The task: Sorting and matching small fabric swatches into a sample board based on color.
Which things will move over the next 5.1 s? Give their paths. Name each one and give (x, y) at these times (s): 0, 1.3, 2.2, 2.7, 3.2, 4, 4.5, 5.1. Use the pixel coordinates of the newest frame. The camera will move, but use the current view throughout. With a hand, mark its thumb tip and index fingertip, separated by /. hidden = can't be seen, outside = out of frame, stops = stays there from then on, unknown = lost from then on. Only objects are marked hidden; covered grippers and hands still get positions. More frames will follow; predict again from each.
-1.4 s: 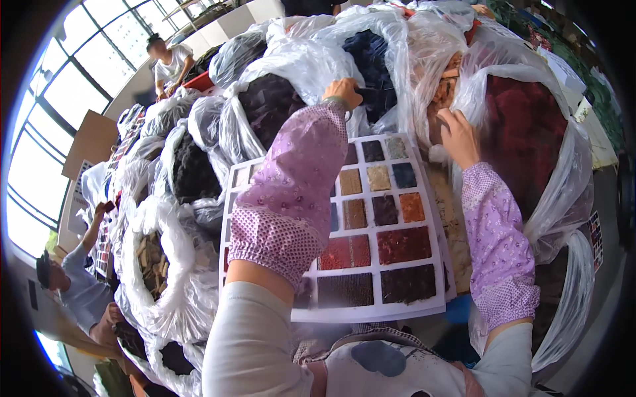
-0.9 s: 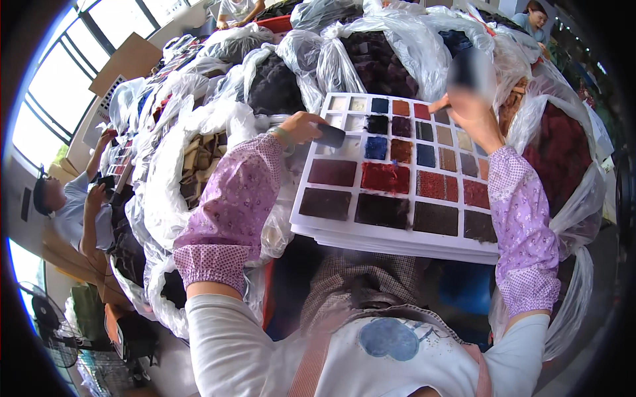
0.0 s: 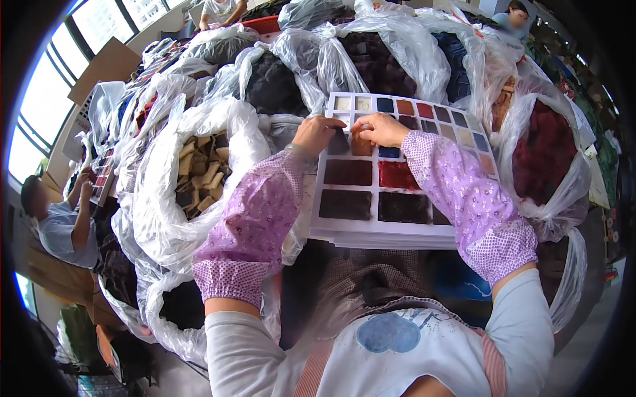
dark purple fabric swatch: hidden hidden hidden (369, 101) (360, 125) stops
left hand: (332, 135)/(341, 127) (314, 125)/(323, 121) (280, 102)/(284, 92) (331, 121)/(341, 111) (334, 137)/(342, 121) (336, 176)/(352, 149) (221, 324)/(207, 307) (169, 308)/(167, 300)
right hand: (360, 135)/(352, 131) (363, 120)/(361, 118) (410, 87)/(409, 78) (372, 97)/(374, 89) (352, 116)/(353, 114) (355, 128)/(354, 123) (274, 151)/(275, 150) (213, 181)/(211, 182)

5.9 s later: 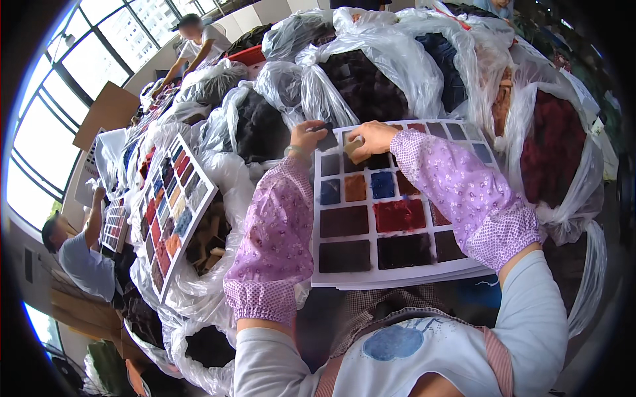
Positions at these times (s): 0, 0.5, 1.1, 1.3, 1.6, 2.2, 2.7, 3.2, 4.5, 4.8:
black fabric swatch: (325, 136) (328, 141) (333, 145) (329, 149) (318, 155) (318, 155) (318, 155) (318, 155) hidden hidden
tan fabric swatch: (355, 150) (351, 136) (350, 140) (340, 146) (337, 151) (344, 148) (344, 148) (344, 148) hidden hidden
white swatch sample board: (172, 206) (172, 206) (172, 206) (172, 206) (172, 206) (172, 206) (181, 197) (190, 209) (421, 191) (435, 193)
left hand: (322, 131)/(320, 124) (319, 137)/(322, 129) (333, 150)/(334, 141) (335, 156)/(336, 144) (329, 209)/(333, 183) (150, 303)/(146, 299) (150, 282)/(155, 279) (223, 275)/(224, 269) (301, 253)/(300, 242) (312, 259)/(300, 240)
right hand: (356, 160)/(352, 139) (352, 128)/(354, 125) (355, 139)/(356, 130) (354, 145)/(353, 139) (356, 146)/(357, 141) (358, 141)/(355, 137) (308, 156)/(313, 157) (240, 183)/(239, 169) (504, 181)/(494, 171) (501, 188)/(491, 181)

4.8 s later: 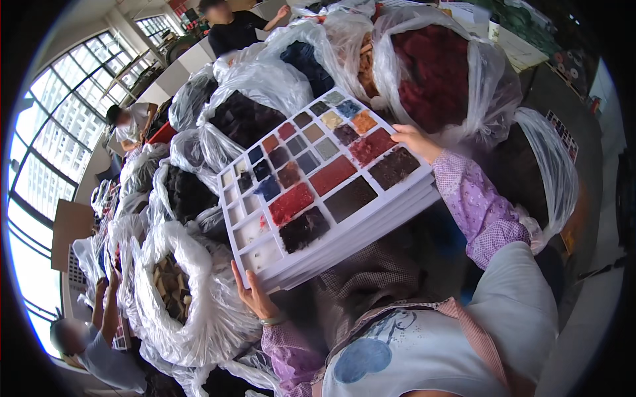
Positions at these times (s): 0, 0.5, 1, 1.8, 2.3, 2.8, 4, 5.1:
maroon fabric swatch: hidden hidden hidden hidden (229, 228) (248, 232) (256, 231) (254, 231)
dark brown fabric swatch: hidden hidden hidden hidden (396, 134) (268, 241) (269, 257) (262, 257)
left hand: (248, 273)/(237, 264) (227, 213)/(213, 195) (406, 82)/(412, 75) (399, 86)/(391, 61) (230, 248)/(223, 219) (246, 245)/(244, 219) (281, 247)/(264, 221) (270, 210)/(275, 188)
right hand: (389, 138)/(379, 138) (509, 156)/(511, 147) (537, 171)/(534, 153) (533, 170)/(531, 160) (412, 123)/(408, 112) (277, 217)/(279, 214) (253, 181)/(249, 173) (407, 94)/(401, 93)

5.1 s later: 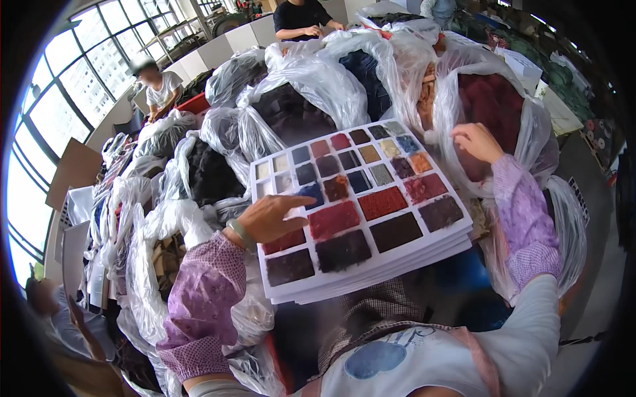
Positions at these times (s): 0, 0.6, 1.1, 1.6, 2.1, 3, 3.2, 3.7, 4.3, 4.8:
blue-gray fabric swatch: hidden hidden (355, 85) (260, 213) (264, 214) hidden hidden (259, 219) stops
orange fabric swatch: hidden hidden (443, 104) (299, 181) (273, 214) hidden hidden (278, 210) stops
charcoal fabric swatch: hidden hidden hidden hidden hidden hidden hidden hidden (211, 168) (264, 191)
left hand: (305, 224)/(314, 201) (366, 102)/(365, 98) (346, 86)/(347, 80) (252, 214)/(253, 202) (262, 202)/(271, 195) (269, 229)/(276, 213) (269, 225)/(275, 210) (241, 201)/(235, 188) (215, 178)/(214, 161) (261, 191)/(258, 182)
right hand: (460, 138)/(455, 135) (426, 113)/(425, 109) (444, 102)/(443, 96) (318, 176)/(309, 169) (286, 209)/(284, 208) (288, 221)/(286, 214) (288, 215)/(286, 210) (282, 129)/(275, 123) (275, 116)/(275, 110) (293, 188)/(289, 184)

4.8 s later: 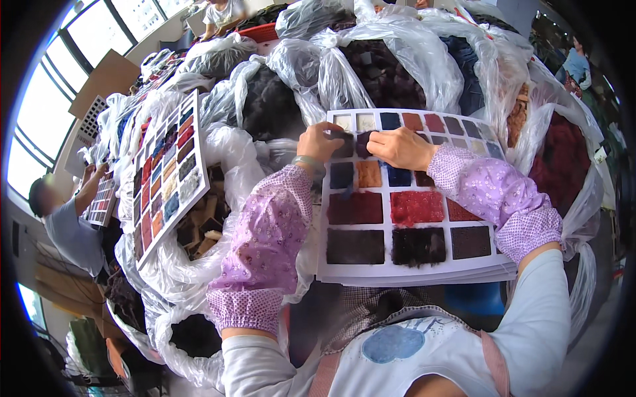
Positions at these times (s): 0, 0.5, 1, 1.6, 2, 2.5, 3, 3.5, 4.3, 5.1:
black fabric swatch: hidden hidden hidden hidden hidden hidden (171, 333) (321, 115) (341, 127) (343, 130)
tan fabric swatch: hidden hidden hidden hidden hidden hidden (205, 237) (363, 117) (366, 125) (367, 130)
left hand: (340, 143)/(337, 132) (338, 153)/(344, 144) (339, 165)/(335, 145) (341, 153)/(329, 132) (291, 276)/(296, 261) (228, 324)/(215, 316) (175, 336)/(162, 324) (310, 118)/(315, 99) (338, 134)/(344, 121) (190, 261)/(191, 244)
right hand: (380, 155)/(380, 149) (373, 151)/(373, 147) (373, 144)/(370, 137) (370, 144)/(366, 142) (329, 145)/(329, 147) (223, 221)/(216, 213) (214, 215)/(209, 205) (361, 110)/(361, 106) (365, 127)/(359, 119) (195, 169)/(201, 171)

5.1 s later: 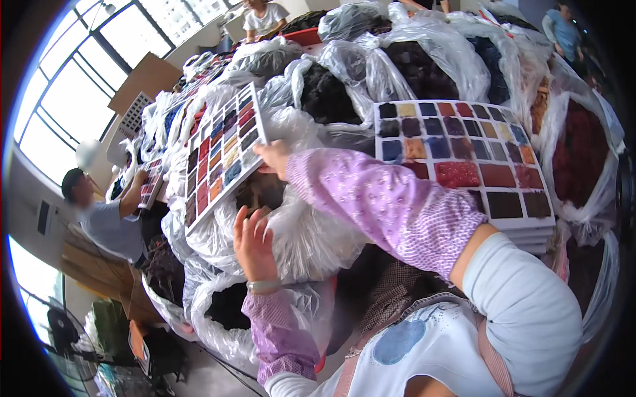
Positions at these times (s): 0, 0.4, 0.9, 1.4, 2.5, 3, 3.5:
white swatch sample board: (224, 154) (275, 139) (417, 122) (465, 167) stops
left hand: (246, 221)/(248, 208) (216, 236)/(240, 216) (417, 182)/(422, 165) (396, 249)/(408, 228) (564, 204)/(565, 202) (576, 185)/(575, 183) (454, 96)/(469, 82)
right hand: (254, 147)/(258, 150) (355, 68)/(354, 74) (503, 99)/(495, 97) (531, 126)/(526, 121) (576, 289)/(584, 281) (585, 290)/(594, 282) (599, 275)/(606, 269)

